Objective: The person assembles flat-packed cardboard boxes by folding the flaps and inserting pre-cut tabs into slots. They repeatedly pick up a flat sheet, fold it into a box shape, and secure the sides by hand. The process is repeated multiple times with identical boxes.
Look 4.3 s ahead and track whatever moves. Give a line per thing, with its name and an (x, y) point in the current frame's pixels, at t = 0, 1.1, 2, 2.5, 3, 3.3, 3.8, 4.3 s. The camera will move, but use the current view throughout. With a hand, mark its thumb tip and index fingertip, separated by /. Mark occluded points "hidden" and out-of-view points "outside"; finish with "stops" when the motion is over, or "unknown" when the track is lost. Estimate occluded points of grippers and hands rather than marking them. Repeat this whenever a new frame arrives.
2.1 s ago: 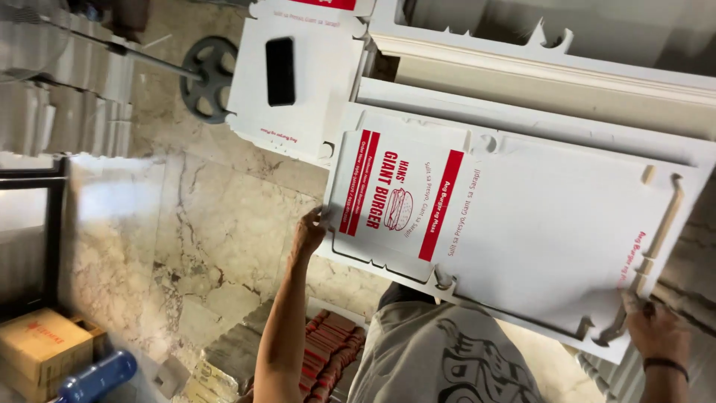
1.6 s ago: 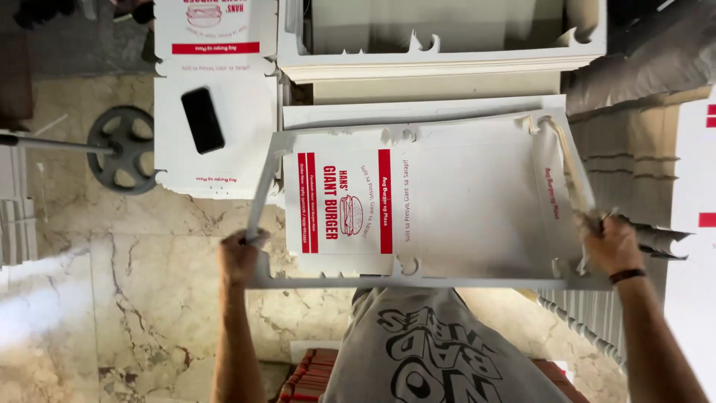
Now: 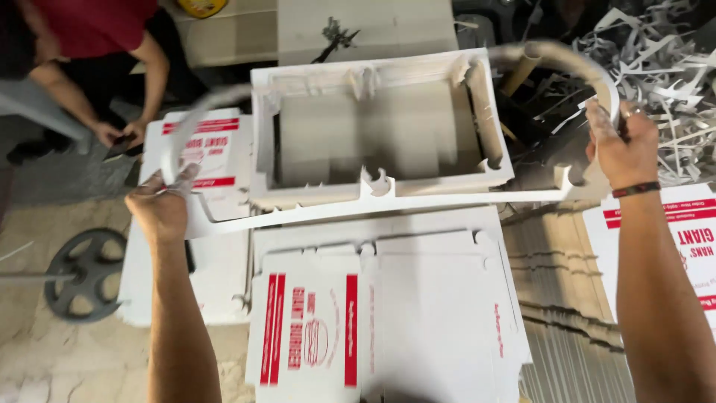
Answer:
white cardboard offcut frame: (386, 143) (401, 135) (367, 125) (378, 132) stops
trimmed burger box blanks: (386, 319) (386, 319) (386, 319) (386, 319) (385, 305) (393, 320) (429, 300) (407, 282)
left hand: (194, 166)/(183, 166) (258, 164)/(245, 166) (276, 206)/(282, 193) (269, 254)/(238, 229) (292, 345)/(260, 318) (257, 341)/(243, 318) (234, 312)/(234, 289) (246, 261)/(245, 247)
right hand: (590, 101)/(614, 135) (512, 139)/(523, 150) (485, 190)/(490, 185) (504, 248)/(520, 227) (477, 289)/(497, 281) (493, 297)/(491, 291) (580, 350)/(586, 323) (558, 326)/(574, 341)

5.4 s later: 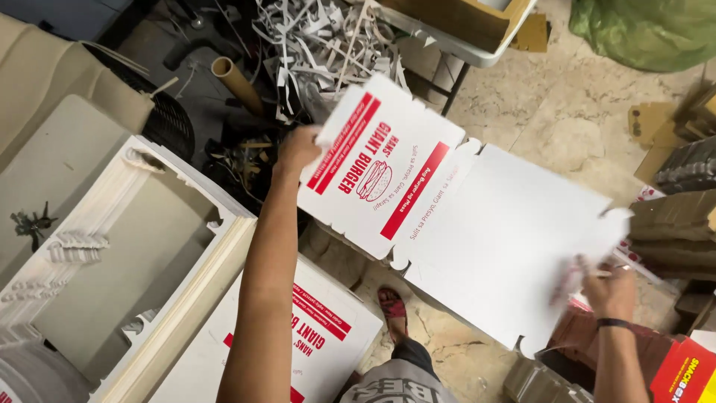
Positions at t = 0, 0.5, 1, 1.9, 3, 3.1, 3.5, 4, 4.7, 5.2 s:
trimmed burger box blanks: (459, 213) (461, 210) (427, 213) stops
left hand: (329, 138)/(326, 131) (303, 173)/(305, 166) (289, 271)/(262, 258) (276, 298)/(252, 296) (331, 284)/(312, 273) (327, 262)/(305, 247) outside (240, 318)/(226, 310) outside (353, 265)/(345, 246)
right hand: (586, 253)/(603, 259) (611, 208)/(609, 207) (522, 238)/(522, 241) (358, 347)/(347, 326) (364, 303)/(354, 277) (435, 248)/(426, 235) (263, 379)/(239, 373) (275, 258)/(260, 246) outside (370, 323)/(357, 303)

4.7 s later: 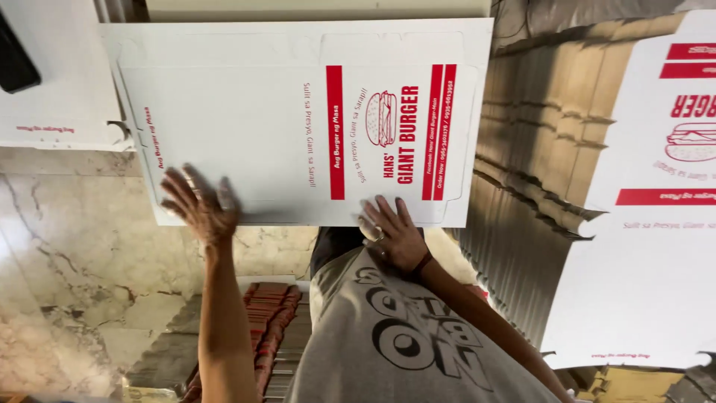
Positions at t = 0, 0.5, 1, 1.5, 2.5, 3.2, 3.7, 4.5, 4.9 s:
untrimmed burger box sheets: (302, 125) (302, 125) (302, 125) (318, 125) (288, 127) (286, 124) (294, 140) (314, 139) (310, 134)
left hand: (228, 175)/(185, 157) (519, 159)/(539, 132) (497, 238)/(526, 220) (240, 170)/(226, 146) (161, 182)/(145, 183) (149, 234)/(163, 237) (229, 231)/(268, 223) (177, 215)/(190, 207) (102, 157)/(82, 119)
right hand: (358, 241)/(354, 217) (510, 241)/(540, 223) (480, 264)/(499, 241) (461, 211)/(477, 206) (448, 205)/(460, 202) (439, 196)/(443, 190) (434, 190)/(444, 191) (436, 206)/(443, 203) (437, 199)/(446, 202)

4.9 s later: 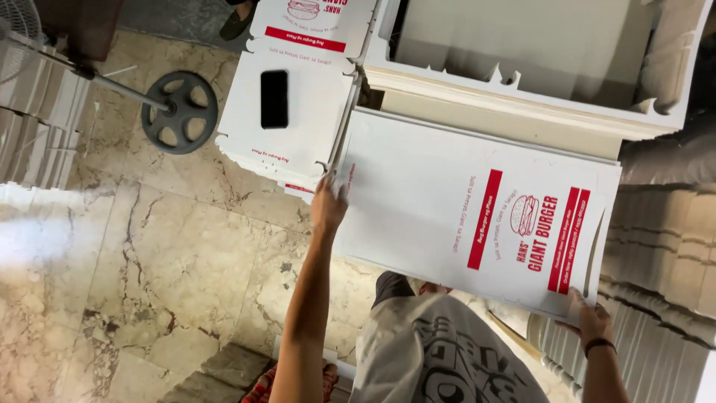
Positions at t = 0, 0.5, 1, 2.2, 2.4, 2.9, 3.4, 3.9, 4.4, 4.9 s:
untrimmed burger box sheets: (470, 213) (468, 220) (453, 215) (449, 213) (440, 214) (456, 217) (424, 191) (429, 186) (439, 184) (437, 182)
left hand: (340, 186)/(335, 160) (382, 132)/(373, 116) (333, 146)/(355, 169) (295, 194)/(317, 197) (322, 218)/(322, 205) (317, 205)/(318, 198) (326, 182)/(330, 170) (355, 170)/(362, 165) (398, 158)/(405, 146) (391, 156)/(391, 137)
right hand: (570, 291)/(574, 297) (575, 302)/(572, 317) (569, 306)/(597, 320) (615, 328)/(616, 325) (567, 314)/(564, 314) (623, 302)/(619, 308) (544, 325)/(493, 293) (522, 303)/(511, 290) (489, 287)/(479, 293) (544, 305)/(538, 302)

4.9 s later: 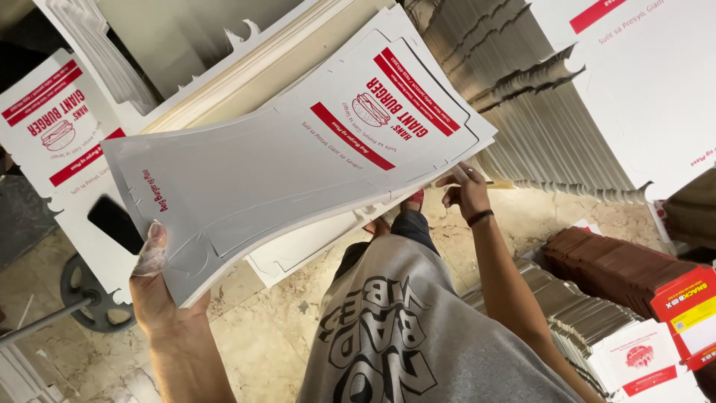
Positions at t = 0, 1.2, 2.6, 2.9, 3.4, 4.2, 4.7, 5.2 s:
untrimmed burger box sheets: (300, 160) (332, 175) (335, 166) (331, 171) (324, 169) (335, 173) (336, 167) (353, 167)
left hand: (160, 228)/(155, 208) (253, 273)/(236, 266) (398, 120)/(367, 83) (359, 89)/(347, 67) (384, 127)/(396, 91) (372, 231)/(375, 202) (359, 232)/(389, 212) (379, 218)/(403, 203)
right hand: (455, 168)/(452, 168) (475, 168)/(468, 161) (482, 161)/(478, 161) (441, 78)/(448, 97) (421, 62)/(436, 73) (492, 169)/(493, 171) (380, 231)/(386, 237) (391, 223)/(394, 238)

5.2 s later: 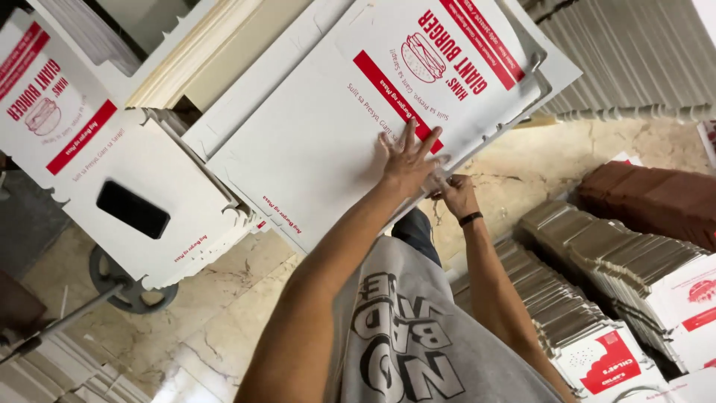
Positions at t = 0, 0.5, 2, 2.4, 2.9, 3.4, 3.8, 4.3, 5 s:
untrimmed burger box sheets: (380, 112) (373, 111) (391, 106) (377, 121) (371, 139) (365, 147) (363, 138) (395, 112) (373, 157)
left hand: (417, 168)/(444, 148) (394, 170)/(432, 145) (406, 175)/(405, 132) (370, 190)/(388, 156) (318, 243)/(336, 200) (314, 235)/(341, 197) (311, 231)/(337, 198) (305, 144)/(290, 103) (325, 93)/(321, 84)
right hand: (430, 172)/(433, 188) (427, 171)/(432, 172) (417, 173)/(420, 171) (432, 181)/(439, 181) (341, 248)/(344, 262) (336, 245)/(340, 271) (339, 247)/(343, 266) (338, 244)/(339, 251) (358, 259)/(352, 255)

